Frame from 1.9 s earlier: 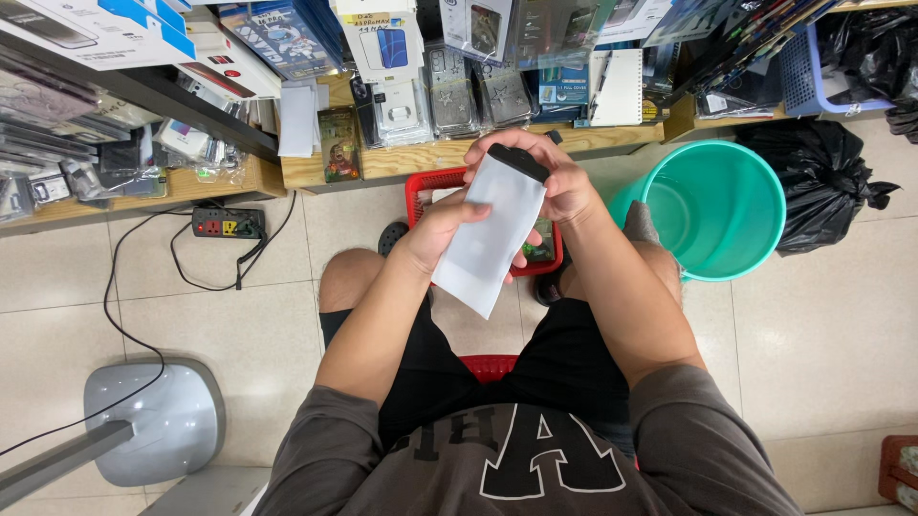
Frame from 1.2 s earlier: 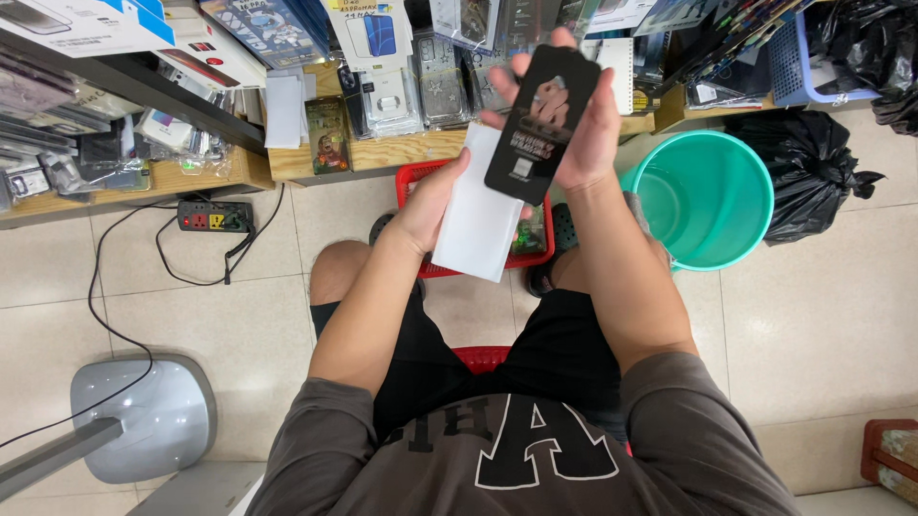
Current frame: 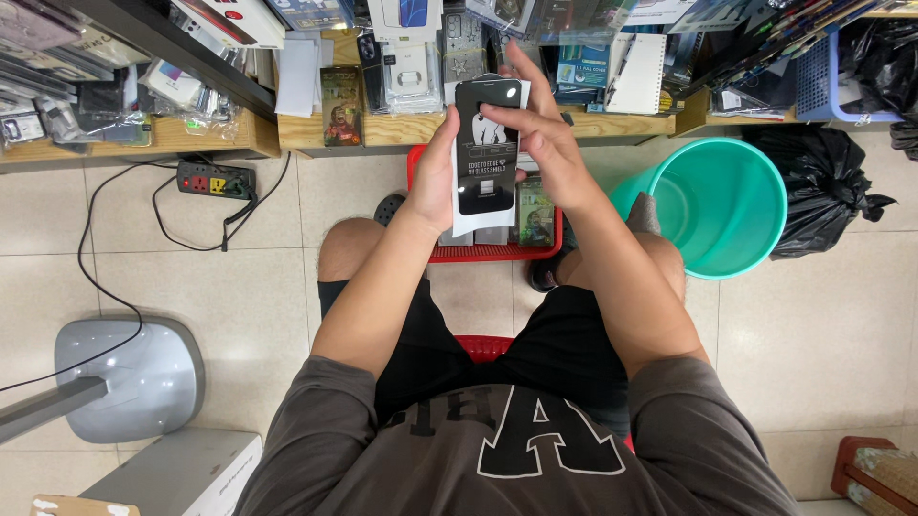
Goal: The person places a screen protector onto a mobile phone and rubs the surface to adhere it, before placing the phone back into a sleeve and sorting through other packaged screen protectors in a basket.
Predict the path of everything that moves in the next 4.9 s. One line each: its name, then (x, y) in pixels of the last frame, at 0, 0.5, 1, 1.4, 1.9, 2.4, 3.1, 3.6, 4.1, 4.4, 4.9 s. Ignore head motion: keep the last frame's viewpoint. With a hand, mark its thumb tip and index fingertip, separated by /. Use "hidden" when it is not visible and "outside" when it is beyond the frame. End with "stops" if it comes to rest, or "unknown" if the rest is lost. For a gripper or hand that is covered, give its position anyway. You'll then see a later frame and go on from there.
black screen protector with gorilla print: (488, 148) (442, 113) (472, 134) (483, 144) (433, 110) (485, 152) (435, 117) (424, 114) (459, 135) (474, 146) (491, 162)
white translucent sleeve: (483, 218) (447, 191) (473, 209) (479, 217) (435, 194) (475, 222) (436, 200) (443, 196) (461, 213) (462, 224) (481, 232)
left hand: (453, 108)/(508, 107) (399, 81)/(468, 76) (440, 97)/(497, 93) (453, 106)/(507, 114) (390, 80)/(454, 72) (466, 119)/(501, 119) (391, 86)/(452, 76) (379, 84)/(446, 65) (422, 100)/(483, 98) (444, 112)/(489, 99) (468, 125)/(529, 114)
right hand: (532, 135)/(484, 119) (484, 175)/(453, 177) (537, 154)/(506, 90) (485, 181)/(475, 106) (445, 248)/(416, 190) (491, 167)/(492, 85) (442, 249)/(413, 193) (477, 218)/(453, 155) (484, 199)/(462, 131) (470, 223)/(444, 161) (493, 201)/(482, 119)

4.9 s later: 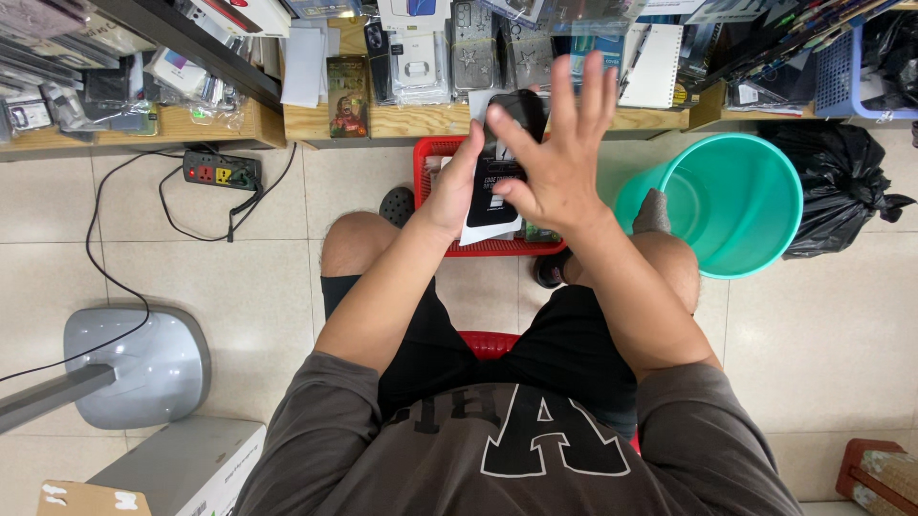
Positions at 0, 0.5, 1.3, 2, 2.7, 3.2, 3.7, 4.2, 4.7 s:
black screen protector with gorilla print: (499, 158) (498, 157) (492, 151) (467, 137) (476, 142) (432, 108) stops
white translucent sleeve: (488, 229) (489, 227) (487, 224) (450, 217) (466, 221) (440, 196) (446, 201) (434, 199) (451, 193)
left hand: (476, 120)/(539, 108) (465, 123)/(522, 118) (459, 111)/(510, 99) (428, 91)/(496, 90) (442, 99)/(505, 95) (381, 72)/(456, 67) (393, 76)/(466, 70) (384, 77)/(461, 70) (387, 81)/(458, 63)
right hand: (500, 198)/(490, 113) (515, 158)/(536, 67) (511, 152)/(534, 63) (458, 229)/(435, 157) (511, 172)/(513, 85) (466, 233)/(439, 168) (466, 224)/(440, 156) (440, 244)/(417, 184) (472, 187)/(500, 112)

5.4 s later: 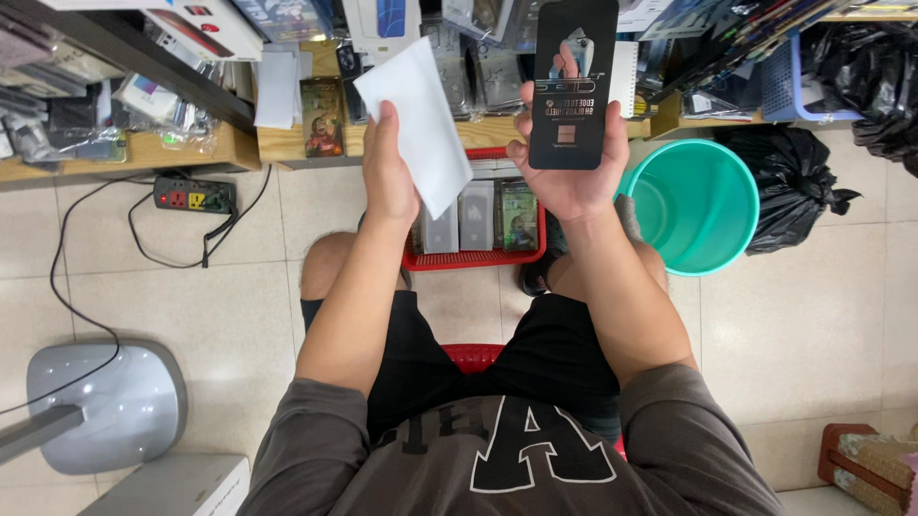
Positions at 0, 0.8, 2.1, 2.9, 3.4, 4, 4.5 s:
black screen protector with gorilla print: (571, 86) (532, 154) (536, 123) (520, 122) (513, 136) (556, 121) (562, 87)
white translucent sleeve: (420, 126) (426, 126) (463, 126) (446, 129) (448, 128) (452, 115) (503, 124)
left hand: (384, 109)/(401, 90) (399, 94)/(404, 89) (424, 106)/(446, 104) (423, 106)/(448, 109) (427, 103)/(456, 99) (456, 118)/(460, 118) (476, 139)/(482, 131)
right hand: (615, 106)/(564, 50) (584, 170)/(525, 116) (583, 116)/(541, 100) (557, 103)/(520, 102) (552, 104)/(514, 55) (599, 109)/(586, 31) (574, 77)/(625, 35)

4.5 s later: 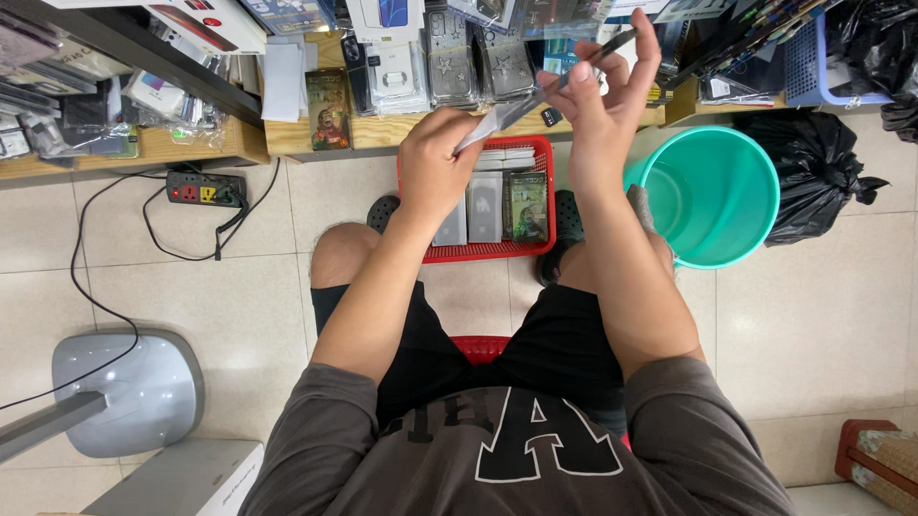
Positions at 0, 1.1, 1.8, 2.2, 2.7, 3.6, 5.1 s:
black screen protector with gorilla print: (567, 77) (491, 111) (464, 146) (452, 136) (454, 208) hidden hidden
white translucent sleeve: (485, 126) (478, 172) (459, 146) (445, 138) (450, 207) (444, 213) (444, 213)
white translucent sleeve: (485, 206) (485, 206) (485, 206) (485, 206) (485, 206) (473, 170) (438, 155)
left hand: (479, 132)/(484, 124) (489, 129)/(492, 136) (462, 104)/(465, 103) (435, 96)/(431, 100) (378, 84)/(376, 75) (427, 96)/(427, 79) (438, 94)/(436, 99)
right hand: (578, 67)/(633, 20) (517, 99)/(497, 91) (495, 119)/(498, 109) (466, 138)/(460, 133) (473, 206)/(478, 203) (470, 228)/(505, 204) (462, 159)/(475, 136)

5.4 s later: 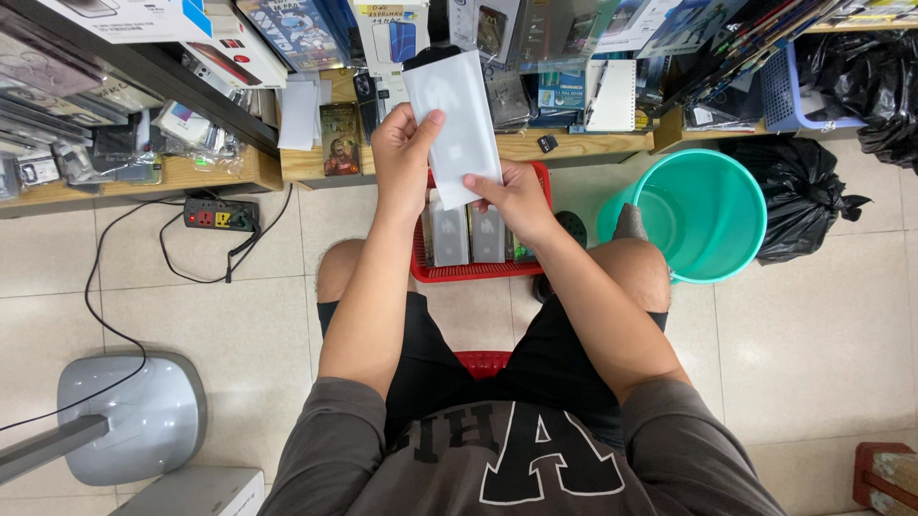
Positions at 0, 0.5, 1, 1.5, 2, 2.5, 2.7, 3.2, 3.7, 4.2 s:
black screen protector with gorilla print: (446, 107) (449, 108) (531, 157) (566, 142) (492, 195) (475, 175) (467, 171) (422, 150) (477, 186) (473, 185)
white translucent sleeve: (453, 129) (457, 129) (612, 182) (639, 172) (469, 222) (435, 206) (443, 206) (413, 206) (458, 199) (487, 196)
left hand: (435, 117)/(432, 119) (417, 111)/(479, 109) (487, 178)/(550, 199) (499, 174)/(550, 196) (463, 160)/(519, 162) (451, 144)/(496, 146) (439, 140)/(479, 130) (384, 118)/(430, 93) (449, 146)/(495, 135) (439, 152)/(483, 133)
right hand: (463, 180)/(468, 180) (467, 186)/(466, 194) (573, 155)/(516, 115) (637, 96)/(588, 62) (525, 138)/(487, 127) (532, 139)/(484, 111) (505, 161)/(465, 135) (469, 215)/(436, 211) (482, 188)/(475, 120) (479, 196)/(471, 124)

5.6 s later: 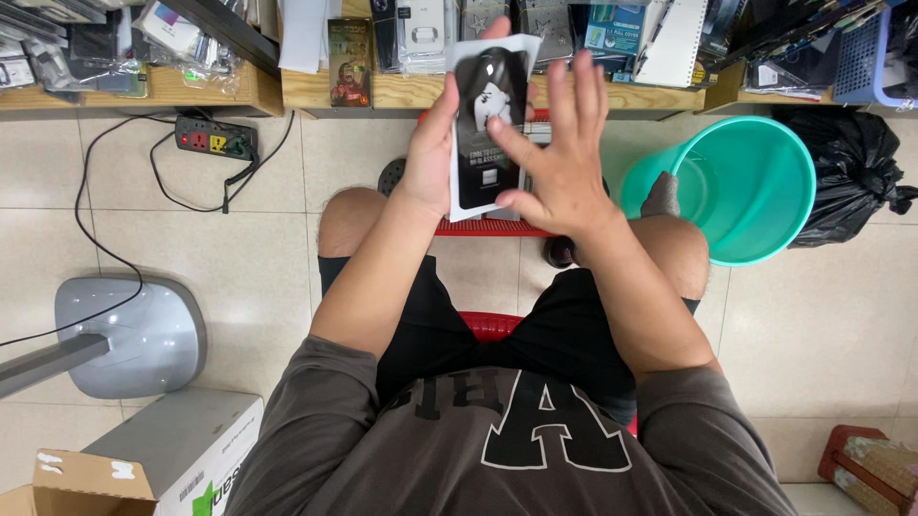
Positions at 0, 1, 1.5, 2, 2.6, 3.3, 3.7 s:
black screen protector with gorilla print: (488, 128) (463, 107) (449, 86) (444, 83) (499, 133) (510, 141) (514, 139)
white translucent sleeve: (476, 209) (459, 191) (450, 178) (447, 177) (489, 209) (497, 216) (499, 212)
left hand: (454, 77)/(504, 30) (414, 55)/outside (389, 40)/(473, 28) (384, 40)/(468, 25) (467, 78)/(527, 45) (483, 90)/(538, 63) (488, 90)/(540, 72)
right hand: (500, 210)/(487, 127) (492, 194)/(485, 113) (461, 231)/(441, 164) (463, 222)/(446, 156) (541, 153)/(530, 72) (534, 144)/(548, 51) (522, 143)/(535, 50)

